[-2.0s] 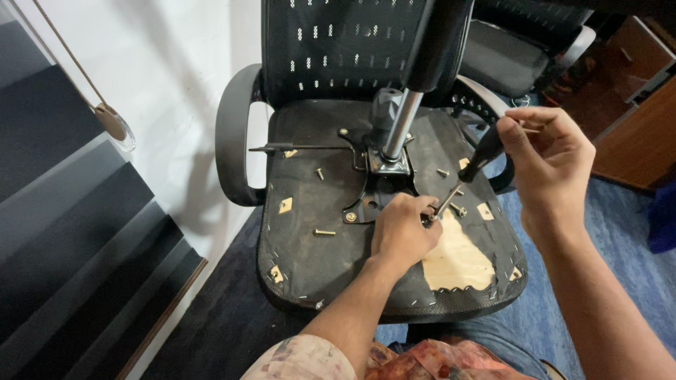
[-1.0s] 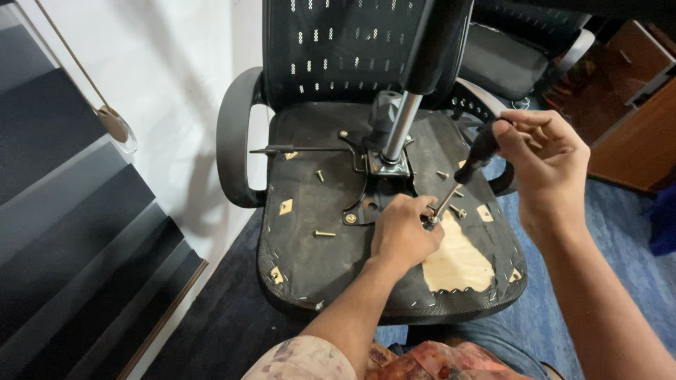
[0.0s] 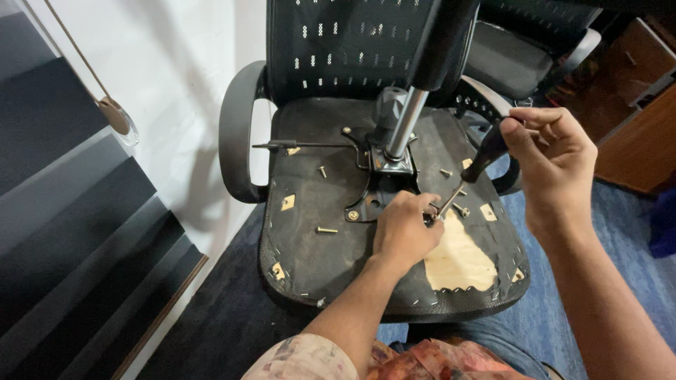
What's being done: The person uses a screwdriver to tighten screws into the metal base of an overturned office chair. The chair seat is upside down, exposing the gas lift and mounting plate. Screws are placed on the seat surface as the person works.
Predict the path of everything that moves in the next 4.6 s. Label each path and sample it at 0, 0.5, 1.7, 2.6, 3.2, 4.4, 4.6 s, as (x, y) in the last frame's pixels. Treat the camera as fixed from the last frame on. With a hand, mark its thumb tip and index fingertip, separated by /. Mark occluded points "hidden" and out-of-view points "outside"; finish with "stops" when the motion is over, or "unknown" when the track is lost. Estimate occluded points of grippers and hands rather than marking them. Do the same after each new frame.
left hand: (439, 221)/(438, 198) (444, 218)/(437, 213) (440, 219)/(436, 217) (444, 219)/(440, 212) (444, 220)/(436, 216) stops
right hand: (509, 123)/(513, 115) (503, 124)/(512, 113) (520, 124)/(515, 113) (505, 122)/(512, 116) (512, 121)/(513, 112) (507, 122)/(520, 122) (523, 126)/(522, 126)

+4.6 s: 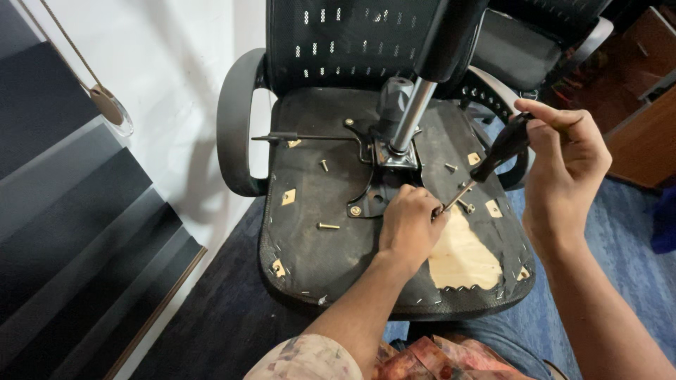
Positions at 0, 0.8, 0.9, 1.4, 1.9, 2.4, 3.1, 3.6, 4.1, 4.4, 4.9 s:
right hand: (537, 119)/(536, 119) (508, 120)/(522, 115) (512, 120)/(525, 114) (514, 112)/(532, 114) (531, 114)/(534, 109) (522, 126)/(526, 120) (506, 117)/(523, 124) (500, 122)/(514, 118) (506, 119)/(523, 125) (509, 132)/(521, 128) (494, 120)/(511, 123)

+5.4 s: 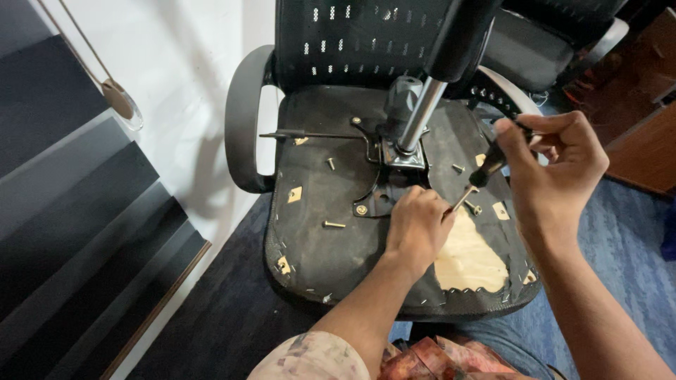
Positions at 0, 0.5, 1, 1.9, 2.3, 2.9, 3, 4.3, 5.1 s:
right hand: (504, 121)/(521, 123) (512, 132)/(531, 121) (529, 134)/(535, 128) (525, 130)/(529, 128) (526, 130)/(527, 124) (528, 128)/(532, 119) (525, 127)/(533, 122) (525, 130)/(532, 130) (516, 119)/(535, 125)

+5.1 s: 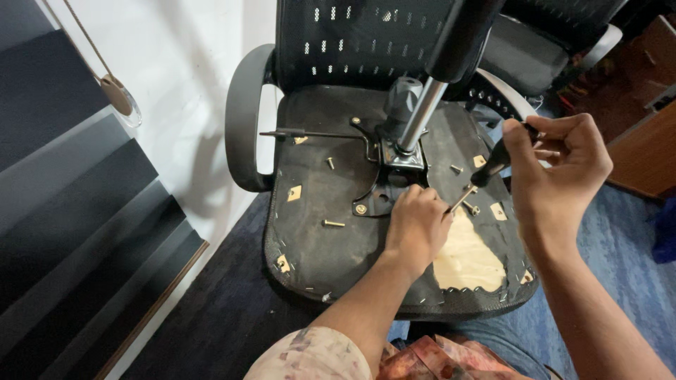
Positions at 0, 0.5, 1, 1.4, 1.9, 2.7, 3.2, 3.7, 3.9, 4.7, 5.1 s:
right hand: (512, 121)/(531, 127) (510, 129)/(532, 133) (502, 121)/(525, 124) (514, 122)/(525, 122) (513, 122)/(527, 132) (527, 133)/(537, 133) (521, 131)/(531, 131) (528, 127)/(535, 128) (507, 120)/(520, 127) (521, 128)/(533, 128) (523, 126)/(531, 122)

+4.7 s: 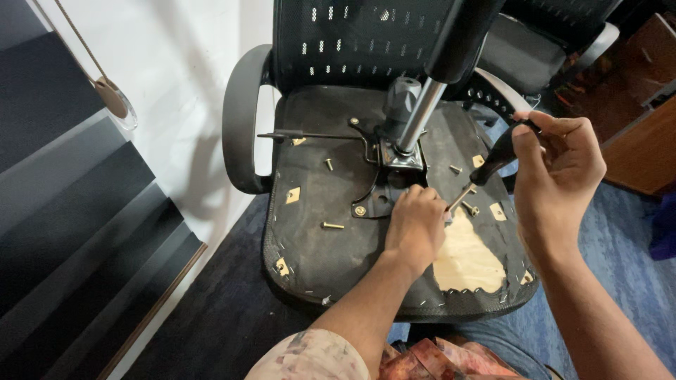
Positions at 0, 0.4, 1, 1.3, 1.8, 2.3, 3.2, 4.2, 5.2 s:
right hand: (523, 128)/(535, 128) (525, 126)/(533, 122) (514, 125)/(528, 118) (522, 124)/(534, 118) (518, 130)/(532, 124) (522, 123)/(537, 120) (522, 127)/(530, 122) (515, 123)/(529, 127) (509, 131)/(524, 115)

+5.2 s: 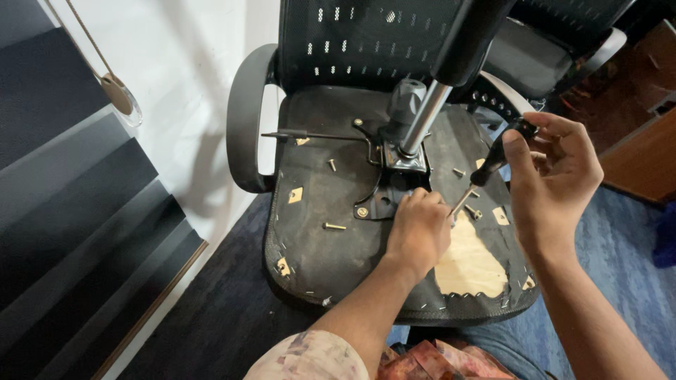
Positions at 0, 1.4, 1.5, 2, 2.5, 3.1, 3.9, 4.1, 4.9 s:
left hand: (453, 218)/(449, 219) (451, 224)/(439, 223) (454, 221)/(442, 221) (457, 222)/(447, 220) (451, 222)/(448, 223) (451, 218)/(448, 220) (453, 217)/(446, 220) (453, 217)/(445, 221) (455, 209)/(460, 200)
right hand: (512, 133)/(527, 118) (531, 131)/(548, 123) (526, 138)/(545, 131) (520, 125)/(530, 129) (522, 121)/(535, 125) (530, 136)/(537, 131) (539, 133)/(541, 127) (533, 134)/(545, 133) (524, 131)/(529, 119)

